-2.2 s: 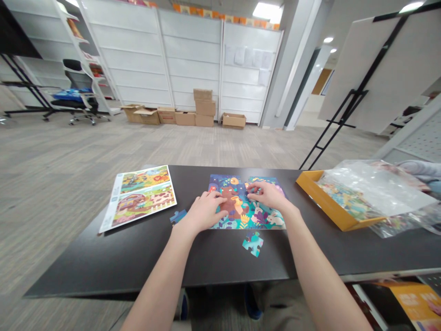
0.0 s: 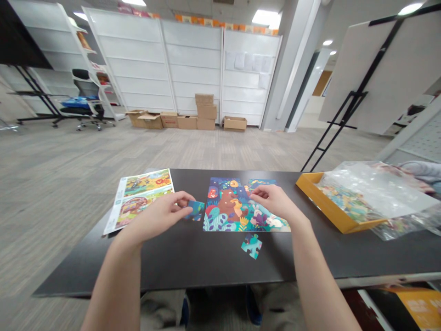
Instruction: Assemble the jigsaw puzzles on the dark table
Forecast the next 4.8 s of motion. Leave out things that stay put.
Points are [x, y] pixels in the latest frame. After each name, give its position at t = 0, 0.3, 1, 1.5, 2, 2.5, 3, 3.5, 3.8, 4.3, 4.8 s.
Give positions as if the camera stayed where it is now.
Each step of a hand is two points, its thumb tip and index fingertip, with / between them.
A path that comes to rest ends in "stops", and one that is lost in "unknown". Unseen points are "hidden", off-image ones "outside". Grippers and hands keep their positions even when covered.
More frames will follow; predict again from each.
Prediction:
dark blue puzzle piece: [196, 211] [220, 200] [234, 198] [246, 175] [246, 174] [247, 177] [247, 181] stops
left hand: [194, 210]/[195, 206] [217, 201]/[216, 197] [232, 204]/[227, 200] [221, 210]/[221, 205] [222, 209]/[220, 205] [222, 209]/[220, 205] [222, 208]/[220, 205] [222, 209]/[220, 205] [222, 208]/[220, 205] [245, 246]/[248, 230] [247, 262]/[249, 242]
right hand: [251, 198]/[251, 201] [231, 209]/[231, 208] [239, 202]/[238, 200] [250, 175]/[249, 173] [252, 178]/[242, 171] [246, 181]/[245, 176] [245, 181]/[248, 179] [246, 182]/[247, 180] [247, 187]/[245, 181] [245, 174]/[246, 172] [253, 181]/[255, 183]

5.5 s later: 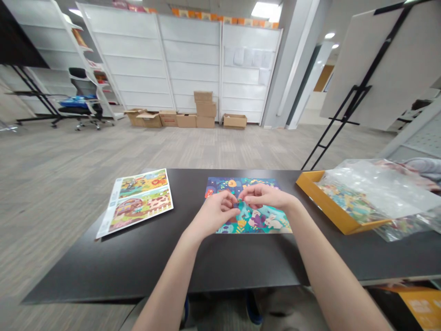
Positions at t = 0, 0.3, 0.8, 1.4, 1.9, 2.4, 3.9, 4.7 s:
turquoise puzzle piece: [241, 203] [252, 191] [254, 192] [256, 193] [258, 196] [260, 198] hidden hidden
clear plastic bag: [356, 191] [356, 191] [356, 191] [356, 191] [356, 191] [356, 191] hidden [232, 177]
left hand: [240, 213]/[237, 207] [237, 209]/[237, 203] [219, 208]/[218, 207] [220, 210]/[218, 209] [219, 210]/[218, 210] [218, 211]/[217, 209] [219, 221]/[215, 215] [213, 212]/[210, 192]
right hand: [244, 202]/[240, 203] [253, 193]/[251, 189] [256, 196]/[255, 191] [258, 196]/[255, 192] [260, 200]/[257, 194] [260, 197]/[258, 198] unknown

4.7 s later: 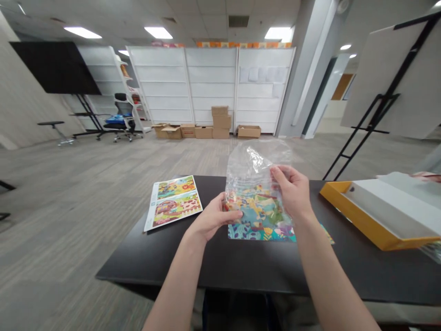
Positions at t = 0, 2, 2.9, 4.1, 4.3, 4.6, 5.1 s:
clear plastic bag: [258, 184] [236, 220] [223, 218] [240, 233] [235, 225] [226, 216] [225, 212]
bunch of cream and orange puzzle pieces: hidden hidden hidden hidden hidden [271, 211] [263, 219]
left hand: [246, 214]/[239, 197] [224, 194]/[215, 187] [212, 196]/[202, 188] [231, 201]/[225, 193] [226, 197]/[219, 190] [213, 193]/[205, 188] [209, 192]/[205, 187]

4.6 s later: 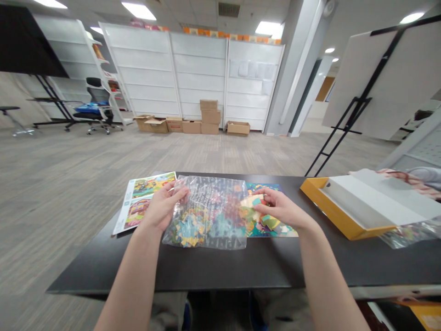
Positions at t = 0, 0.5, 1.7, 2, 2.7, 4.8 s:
clear plastic bag: [207, 213] [205, 209] [213, 218] [198, 205] [177, 174] [368, 197]
bunch of cream and orange puzzle pieces: [252, 207] [245, 215] stops
bunch of blue and yellow puzzle pieces: hidden hidden [190, 228] [205, 218] [219, 217] [223, 222]
left hand: [192, 190]/[185, 185] [188, 189]/[185, 183] [198, 191]/[195, 184] [180, 184]/[175, 179] [147, 179]/[152, 178] [230, 218]/[226, 202]
right hand: [253, 207]/[253, 199] [247, 213]/[247, 206] [195, 231]/[196, 205] [207, 222]/[208, 205] [219, 219]/[223, 208] unknown

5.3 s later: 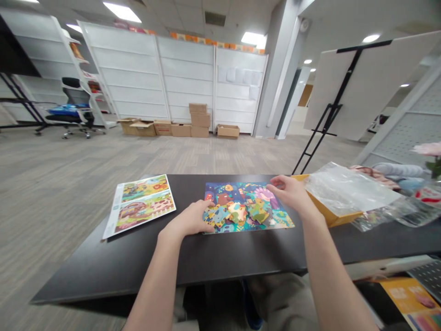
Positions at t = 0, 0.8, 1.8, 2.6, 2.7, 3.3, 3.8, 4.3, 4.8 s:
bunch of blue and yellow puzzle pieces: [216, 216] [212, 214] [210, 215] [184, 220] stops
light blue puzzle piece: hidden hidden [221, 212] [285, 204] stops
left hand: [212, 230]/[215, 207] [203, 225]/[208, 210] [208, 228]/[207, 207] [224, 224]/[223, 206] [226, 224]/[225, 205] [220, 212]/[218, 203] [224, 215]/[221, 201] [228, 218]/[225, 203] [232, 240]/[237, 217]
right hand: [269, 186]/[270, 185] [254, 195]/[254, 197] [220, 225]/[218, 208] [283, 205]/[284, 201] [282, 206]/[284, 203] [226, 222]/[225, 208] [239, 213]/[238, 206] [240, 212]/[240, 205] [246, 214]/[243, 204]

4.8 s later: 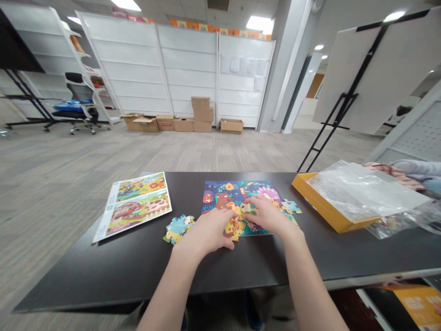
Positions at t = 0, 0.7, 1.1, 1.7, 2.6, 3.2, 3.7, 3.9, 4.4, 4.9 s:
orange and red puzzle piece: hidden [215, 198] [213, 205] [211, 200] [203, 195] [192, 197] [183, 199] stops
left hand: [231, 246]/[237, 220] [214, 210]/[219, 195] [215, 218]/[218, 201] [213, 210]/[217, 197] [207, 202]/[206, 189] [195, 196]/[193, 188] [223, 240]/[235, 218] [225, 237]/[234, 216] [223, 226]/[237, 212] [222, 203]/[230, 195]

